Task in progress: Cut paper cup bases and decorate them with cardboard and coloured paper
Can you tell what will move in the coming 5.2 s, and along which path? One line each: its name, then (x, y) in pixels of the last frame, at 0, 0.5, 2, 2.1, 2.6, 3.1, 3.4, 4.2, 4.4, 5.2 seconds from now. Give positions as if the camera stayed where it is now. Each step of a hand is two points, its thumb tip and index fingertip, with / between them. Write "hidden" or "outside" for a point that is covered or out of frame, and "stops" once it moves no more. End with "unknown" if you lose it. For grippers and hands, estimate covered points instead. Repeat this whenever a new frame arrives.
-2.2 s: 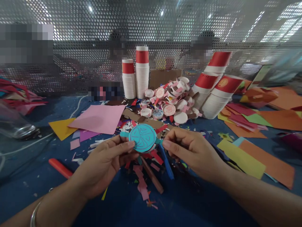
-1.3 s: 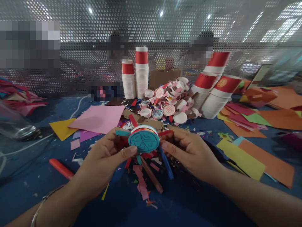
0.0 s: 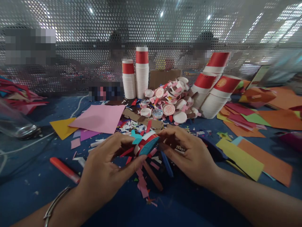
patterned teal paper turtle: (147, 144) (147, 150) (148, 157) (148, 158) (146, 157) (148, 159) (150, 161) (153, 158) (153, 157) (145, 151)
left hand: (145, 154)/(139, 146) (154, 169)/(148, 151) (151, 173)/(152, 141) (149, 171)/(151, 142) (150, 169)/(146, 143) unknown
right hand: (161, 145)/(157, 138) (156, 151)/(152, 142) (154, 170)/(151, 140) (153, 172)/(150, 140) (151, 182)/(151, 142) (150, 184)/(153, 142) (153, 181)/(154, 144) (156, 178)/(155, 143) (156, 177)/(154, 142) (158, 163)/(151, 138)

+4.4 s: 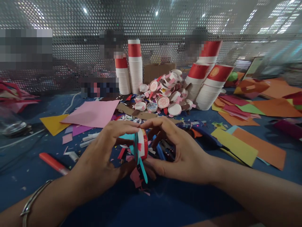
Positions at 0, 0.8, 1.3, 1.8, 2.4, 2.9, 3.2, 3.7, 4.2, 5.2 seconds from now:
patterned teal paper turtle: (141, 144) (134, 140) (134, 139) (134, 137) (139, 139) (136, 150) (136, 144) (136, 139) (124, 129) (129, 145)
left hand: (137, 157)/(139, 132) (135, 150)/(140, 123) (138, 154)/(133, 115) (132, 148)/(131, 125) (126, 143)/(135, 145) (136, 156)/(137, 158) (138, 144)/(144, 142) (140, 143)/(144, 137) (131, 131)/(132, 129) (128, 146)/(128, 138)
right hand: (144, 164)/(142, 128) (147, 150)/(139, 126) (150, 147)/(142, 126) (149, 140)/(147, 131) (153, 146)/(147, 139) (147, 152)/(146, 139) (145, 147)/(147, 138) (143, 146)/(149, 140) (143, 139)/(151, 146) (147, 137)/(148, 138)

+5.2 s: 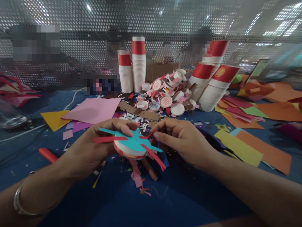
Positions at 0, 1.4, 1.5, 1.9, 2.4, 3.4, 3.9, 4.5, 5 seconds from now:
patterned teal paper turtle: (132, 143) (134, 127) (138, 131) (151, 118) (150, 121) (145, 135) (148, 135) (141, 138) (143, 137)
plain teal paper turtle: hidden hidden hidden (131, 136) (128, 132) (133, 130) (135, 133) (136, 127) (137, 126)
left hand: (131, 144)/(131, 135) (135, 131)/(135, 128) (139, 135)/(140, 131) (129, 134)/(126, 122) (132, 144)/(124, 124) (140, 146)/(130, 122) (140, 155)/(133, 123) (132, 127)/(129, 116) (132, 136)/(135, 123)
right hand: (150, 135)/(151, 136) (150, 135)/(149, 131) (148, 140)/(149, 135) (158, 123)/(162, 120) (158, 122)/(161, 114) (153, 130)/(150, 122) (153, 131)/(148, 125) (147, 144)/(150, 119) (148, 149)/(148, 129)

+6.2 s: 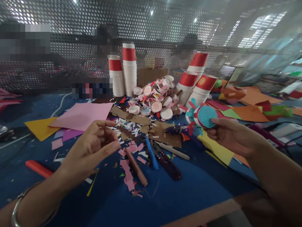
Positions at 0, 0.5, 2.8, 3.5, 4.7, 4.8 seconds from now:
patterned teal paper turtle: (206, 117) (215, 118) (212, 124) stops
plain teal paper turtle: (192, 115) (206, 122) (207, 129) stops
red and white paper cup: (206, 84) (206, 84) (220, 74) (127, 146) (117, 135) (117, 133)
small dark scissors: (167, 164) (167, 164) (167, 164) hidden (164, 143) (164, 139)
left hand: (120, 139)/(116, 128) (122, 139)/(118, 127) (125, 151)/(128, 141) (132, 157)/(129, 133) (123, 135)/(117, 123) (124, 137)/(119, 123)
right hand: (207, 118)/(213, 124) (218, 119)/(224, 126) (203, 86)/(215, 80) (134, 162)/(129, 138) (167, 151)/(172, 152) (165, 146)/(169, 148)

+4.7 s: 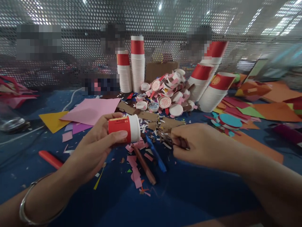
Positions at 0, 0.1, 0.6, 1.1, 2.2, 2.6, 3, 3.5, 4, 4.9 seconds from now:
red and white paper cup: (124, 129) (124, 127) (137, 135) (138, 135) (143, 141) (133, 126) (133, 126) (133, 135) (133, 134) (136, 126)
small dark scissors: (174, 139) (174, 135) (160, 126) (162, 124) (166, 125) (164, 127) (158, 130) (154, 138) stops
left hand: (130, 128)/(124, 116) (132, 130)/(126, 116) (143, 144)/(132, 129) (145, 142)/(132, 134) (141, 138)/(141, 137) (132, 128)/(139, 123) (133, 125)/(139, 123) (131, 129)/(128, 127) (136, 135)/(127, 126) (136, 129)/(124, 120)
right hand: (177, 148)/(183, 149) (175, 143)/(180, 145) (164, 137)/(169, 134) (156, 134)/(157, 136) (159, 128)/(159, 131) (163, 123)/(158, 133) (156, 131)/(157, 137) (152, 140)/(154, 146) (151, 142)/(155, 146) (151, 147)/(156, 148)

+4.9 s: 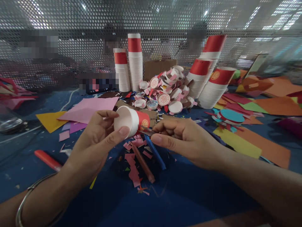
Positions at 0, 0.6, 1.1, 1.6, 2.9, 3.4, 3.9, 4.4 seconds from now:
red and white paper cup: (132, 121) (133, 122) (131, 117) (130, 115) (139, 122) (133, 118) (128, 119) (126, 118)
small dark scissors: (149, 133) (148, 134) (146, 135) (146, 134) (144, 136) stops
left hand: (131, 124)/(119, 116) (136, 135)/(125, 115) (139, 135)/(123, 114) (141, 131)/(125, 110) (140, 134)/(137, 134) (135, 133)/(132, 139) (133, 136)/(133, 145) (130, 138)/(130, 149)
right hand: (147, 142)/(153, 144) (147, 146)/(150, 148) (145, 142)/(149, 148) (146, 136)/(152, 149) (142, 135)/(148, 148) (141, 137)/(148, 148) (140, 137)/(151, 152) (140, 138)/(151, 153)

